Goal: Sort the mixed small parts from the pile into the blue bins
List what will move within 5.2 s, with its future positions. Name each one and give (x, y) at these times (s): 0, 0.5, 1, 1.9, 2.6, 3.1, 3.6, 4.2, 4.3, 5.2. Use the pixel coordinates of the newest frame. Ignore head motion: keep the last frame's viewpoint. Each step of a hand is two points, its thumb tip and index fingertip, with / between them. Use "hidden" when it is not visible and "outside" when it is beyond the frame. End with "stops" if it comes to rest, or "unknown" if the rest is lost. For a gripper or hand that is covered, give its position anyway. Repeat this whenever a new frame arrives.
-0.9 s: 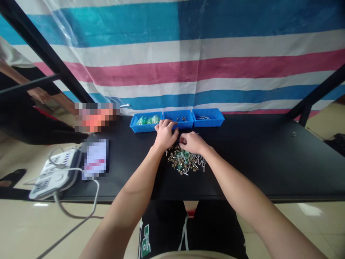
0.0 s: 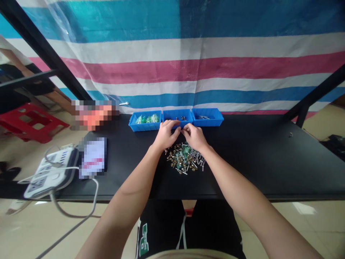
silver metal pin: hidden hidden hidden hidden hidden hidden (191, 134) (191, 135) (191, 135) (195, 119)
left hand: (180, 128)/(181, 123) (187, 133)/(189, 127) (180, 128)/(179, 117) (180, 132)/(179, 120) (178, 130)/(177, 119) (178, 129)/(178, 123) (187, 134)/(189, 134) (191, 140)/(194, 135) (191, 139)/(194, 136) (178, 123)/(176, 119)
right hand: (183, 131)/(182, 131) (184, 129)/(187, 124) (181, 132)/(185, 126) (183, 135)/(183, 134) (182, 141)/(181, 140) (181, 137)/(180, 139) (188, 123)/(189, 125) (188, 122)/(190, 125) (188, 122)/(190, 124) (195, 121)/(195, 125)

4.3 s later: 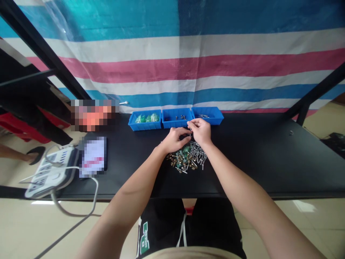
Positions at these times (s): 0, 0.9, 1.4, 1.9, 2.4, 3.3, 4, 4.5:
silver metal pin: (191, 134) (194, 118) hidden hidden hidden hidden hidden hidden
silver metal pin: hidden hidden hidden hidden hidden (183, 127) (204, 116) hidden
left hand: (191, 138)/(194, 134) (178, 122)/(176, 118) (177, 124)/(177, 120) (178, 126)/(179, 124) (179, 127)/(179, 125) (180, 125)/(179, 132) (179, 121)/(177, 134) (179, 126)/(179, 122)
right hand: (188, 121)/(189, 123) (195, 120)/(194, 123) (201, 115)/(204, 110) (192, 132)/(190, 132) (193, 129)/(189, 130) (185, 127)/(185, 130) (206, 112)/(205, 117) (192, 123)/(189, 122)

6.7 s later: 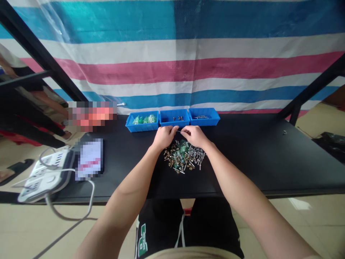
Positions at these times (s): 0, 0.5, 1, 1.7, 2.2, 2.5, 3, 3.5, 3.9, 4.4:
silver metal pin: (179, 131) (195, 113) hidden hidden hidden hidden hidden hidden hidden hidden
silver metal pin: hidden hidden hidden hidden hidden hidden hidden (178, 136) (181, 132) (181, 129)
left hand: (178, 127)/(174, 136) (175, 122)/(170, 137) (177, 124)/(171, 138) (185, 144)/(184, 140) (179, 138)/(183, 139) (174, 137)/(181, 137) (171, 135)/(177, 136) (177, 133)/(179, 129) (182, 134)/(184, 126) (178, 127)/(177, 133)
right hand: (182, 133)/(181, 135) (195, 116)/(195, 120) (199, 118)/(206, 110) (185, 129)/(187, 115) (183, 135)/(179, 135) (183, 137)/(180, 138) (177, 145)/(176, 142) (180, 137)/(181, 136) (180, 133)/(182, 124) (182, 128)/(185, 132)

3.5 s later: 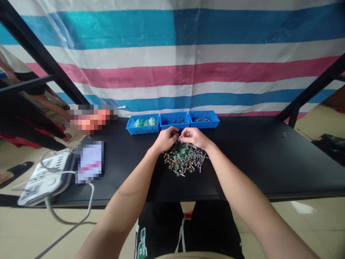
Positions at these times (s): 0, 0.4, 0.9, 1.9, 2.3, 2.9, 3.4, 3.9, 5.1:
silver metal pin: (178, 139) (182, 134) (181, 132) hidden hidden hidden hidden hidden hidden
silver metal pin: hidden hidden (176, 142) (176, 142) (176, 142) hidden hidden (186, 119) hidden
left hand: (177, 135)/(179, 132) (182, 136)/(184, 129) (178, 130)/(177, 135) (176, 125)/(175, 135) (175, 132)/(175, 134) (177, 139)/(173, 143) (178, 126)/(178, 130) (171, 121)/(173, 122) (166, 122)/(166, 125)
right hand: (180, 140)/(182, 139) (180, 136)/(182, 127) (182, 131)/(185, 135) (204, 118)/(208, 113) (203, 119)/(207, 113) (192, 125)/(192, 117) (178, 136)/(179, 138) (188, 123)/(187, 129) (201, 122)/(200, 121)

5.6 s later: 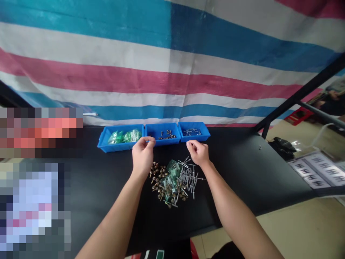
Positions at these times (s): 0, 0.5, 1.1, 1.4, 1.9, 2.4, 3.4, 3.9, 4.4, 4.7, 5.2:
right hand: (188, 145)/(185, 146) (183, 162)/(181, 163) (182, 150)/(180, 149) (184, 147)/(180, 144) (179, 153)/(179, 150) (179, 151)/(179, 149) (177, 154)/(178, 152) (175, 154)/(176, 155) (175, 155)/(174, 153) (176, 153)/(174, 153) (172, 157)/(172, 158)

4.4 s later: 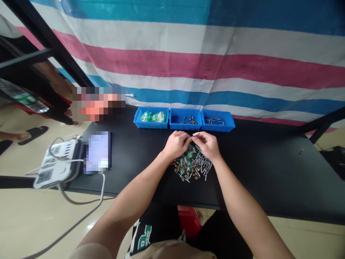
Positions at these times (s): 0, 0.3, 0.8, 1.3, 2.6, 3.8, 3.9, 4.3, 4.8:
silver metal pin: (196, 134) (195, 134) (200, 129) (205, 125) hidden hidden hidden hidden hidden
left hand: (193, 138)/(191, 141) (194, 142)/(192, 143) (193, 135)/(190, 137) (188, 132)/(186, 132) (110, 160)/(91, 148) (177, 133)/(181, 132) stops
right hand: (193, 138)/(193, 136) (195, 136)/(193, 136) (190, 139)/(190, 140) (206, 130)/(205, 134) (211, 131)/(215, 117) (191, 143)/(188, 140) (188, 145)/(186, 141) (183, 147)/(181, 146) (184, 145)/(182, 146)

